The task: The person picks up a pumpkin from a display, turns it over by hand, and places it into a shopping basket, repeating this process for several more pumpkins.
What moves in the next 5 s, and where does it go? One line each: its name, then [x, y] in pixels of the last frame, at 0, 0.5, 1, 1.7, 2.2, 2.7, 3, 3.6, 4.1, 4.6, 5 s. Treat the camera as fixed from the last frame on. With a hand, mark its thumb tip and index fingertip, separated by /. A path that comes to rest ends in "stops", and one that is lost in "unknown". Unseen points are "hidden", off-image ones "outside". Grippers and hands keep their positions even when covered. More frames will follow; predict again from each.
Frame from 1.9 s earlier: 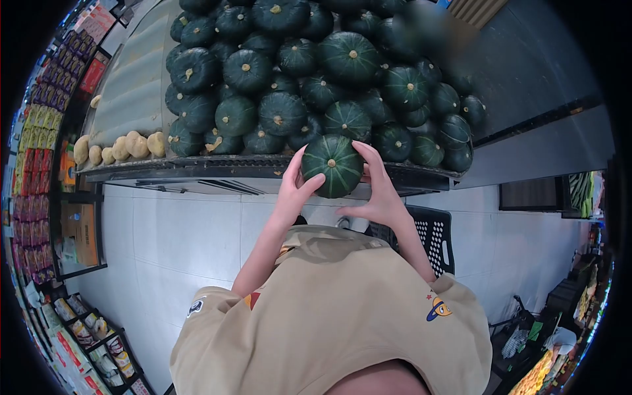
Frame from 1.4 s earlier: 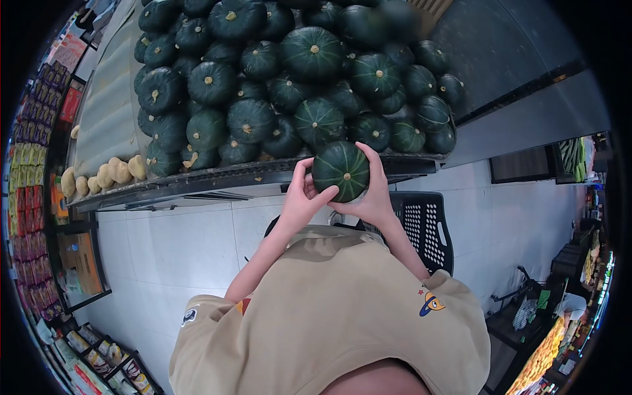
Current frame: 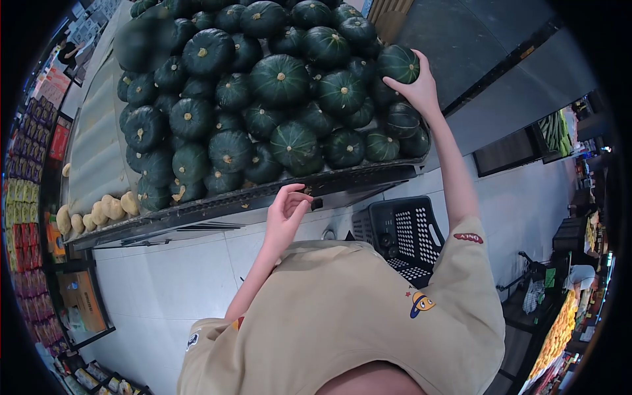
dark green squat pumpkin: hidden hidden hidden hidden [374, 238] [374, 238] [374, 238] [374, 238] [376, 239] [383, 245] [417, 246]
left hand: [306, 203]/[304, 186] [290, 209]/[288, 196] [293, 210]/[292, 198] [296, 224]/[299, 217] [297, 228]/[296, 226] [344, 243]/[342, 241] [369, 245]/[368, 243] [384, 238]/[386, 234] [372, 244]/[381, 234] [386, 251]/[382, 238] [423, 238]/[418, 243]
right hand: [386, 81]/[413, 53] [379, 73]/[403, 53] [378, 74]/[406, 56] [418, 219]/[420, 217] [431, 305]/[436, 304] [445, 303]/[449, 300] [447, 305]/[449, 301] [440, 314]/[440, 311] [437, 323]/[438, 321] [440, 317]/[440, 313] [447, 306]/[448, 301]

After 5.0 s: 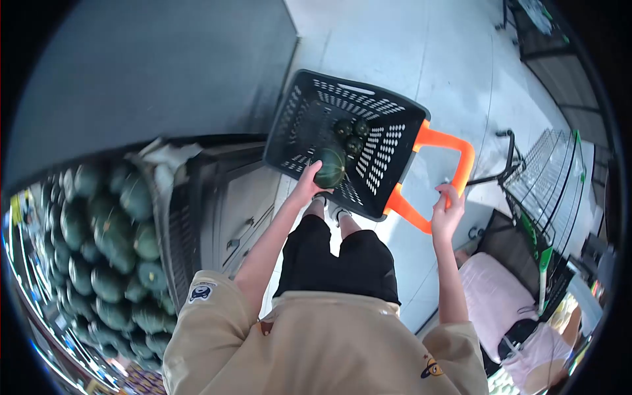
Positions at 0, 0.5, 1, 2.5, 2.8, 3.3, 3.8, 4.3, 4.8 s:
dark green squat pumpkin: [328, 168] [243, 285] [182, 333] [165, 338] [157, 329] [140, 294] [136, 282] stops
left hand: [316, 160]/[329, 158] [208, 288]/[243, 264] [170, 341]/[177, 319] [164, 343]/[169, 327] [165, 344]/[158, 322] [146, 307]/[148, 300] [142, 297]/[142, 291] [145, 299]/[138, 293] [148, 302]/[140, 294]
right hand: [445, 196]/[440, 191] [442, 194]/[441, 184] [187, 320]/[161, 303] [176, 342]/[143, 343] [168, 338]/[141, 323] [135, 299]/[135, 278] [132, 286]/[130, 262] [138, 286]/[130, 264] [144, 282]/[142, 266]

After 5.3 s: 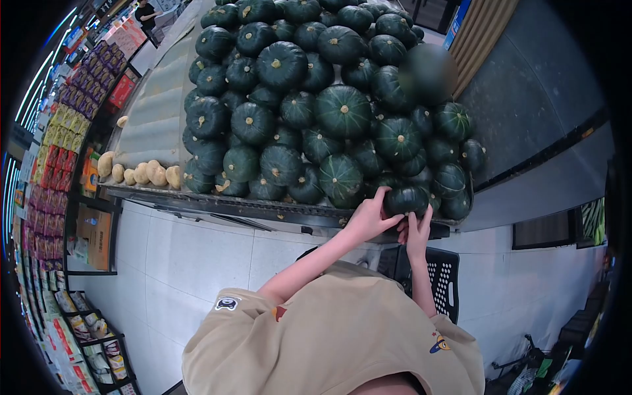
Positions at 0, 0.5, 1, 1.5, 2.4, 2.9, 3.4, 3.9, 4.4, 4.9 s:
dark green squat pumpkin: [406, 201] [407, 202] [407, 202] [300, 6] [290, 8] [291, 24] [293, 24] [299, 25] [295, 23] outside
left hand: [399, 217]/[390, 190] [401, 220]/[391, 190] [395, 224]/[389, 184] [290, 2]/[284, 17] [288, 6]/[286, 1] [292, 24]/[286, 8] [293, 26]/[287, 9] [291, 33]/[294, 10] [290, 31]/[290, 11] outside
right hand: [410, 212]/[421, 200] [408, 218]/[424, 201] [413, 220]/[434, 189] [306, 1]/[315, 2] [285, 25]/outside [292, 40]/[293, 4] [299, 40]/[292, 2] [306, 36]/[297, 8] [290, 36]/[302, 10] outside

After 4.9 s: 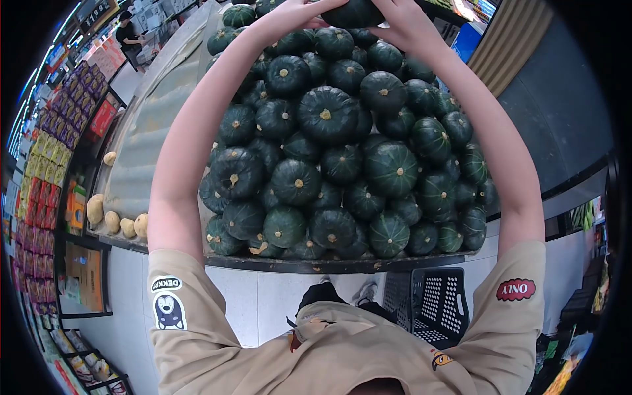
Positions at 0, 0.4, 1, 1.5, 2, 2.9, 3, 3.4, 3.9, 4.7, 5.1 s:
dark green squat pumpkin: [353, 10] [379, 24] [373, 43] [368, 48] [357, 49] stops
left hand: [343, 6]/outside [384, 42]/[362, 3] [374, 59]/[363, 27] [365, 63]/[364, 28] [360, 76]/[366, 66] [396, 314]/[403, 308] [406, 314]/[412, 309] [430, 316]/[431, 313] [423, 309]/[423, 307] [405, 298]/[415, 298] [419, 305]/[419, 294]
right hand: [370, 24]/outside [385, 49]/[381, 3] [377, 65]/[381, 33] [371, 72]/[373, 37] [388, 56]/[387, 33] [434, 340]/[437, 336] [440, 351]/[443, 347] [464, 366]/[471, 365] [464, 367]/[467, 362] [464, 371]/[462, 370] [461, 371]/[462, 367]

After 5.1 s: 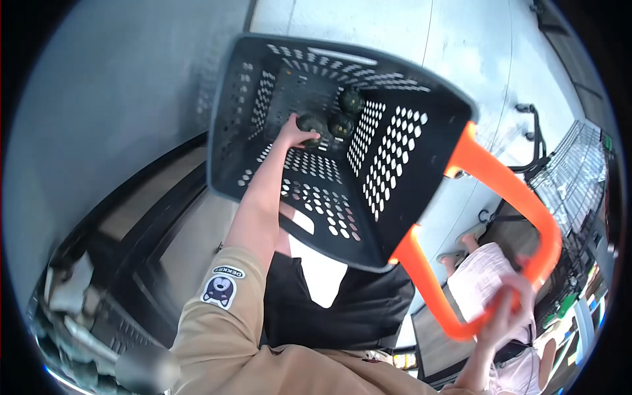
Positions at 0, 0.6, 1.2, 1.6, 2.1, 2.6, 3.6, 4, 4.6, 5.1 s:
dark green round pumpkin: [310, 130] outside outside outside outside outside outside outside [85, 376] [84, 375]
left hand: [318, 137]/[302, 118] outside/[255, 380] outside outside outside outside outside outside stops
right hand: [509, 287]/[506, 280] [507, 293]/[528, 281] outside outside outside outside outside outside/[86, 394] [92, 381]/[73, 370] [91, 381]/[70, 369]

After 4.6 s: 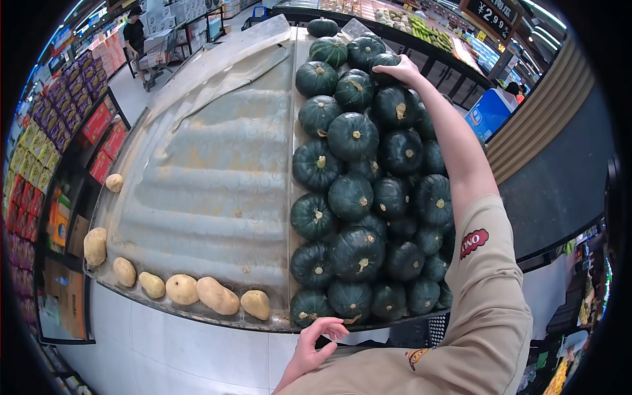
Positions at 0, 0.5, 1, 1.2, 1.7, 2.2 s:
left hand: [334, 344]/[340, 321] [334, 341]/[340, 318] [351, 351]/[363, 330] [374, 355]/[388, 337] [453, 371]/[456, 365] [447, 373]/[449, 365]
right hand: [374, 70]/[399, 60] [375, 66]/[403, 58] [447, 135]/[450, 119] [478, 242]/[480, 228] [493, 359]/[497, 355] [469, 387]/[475, 385]

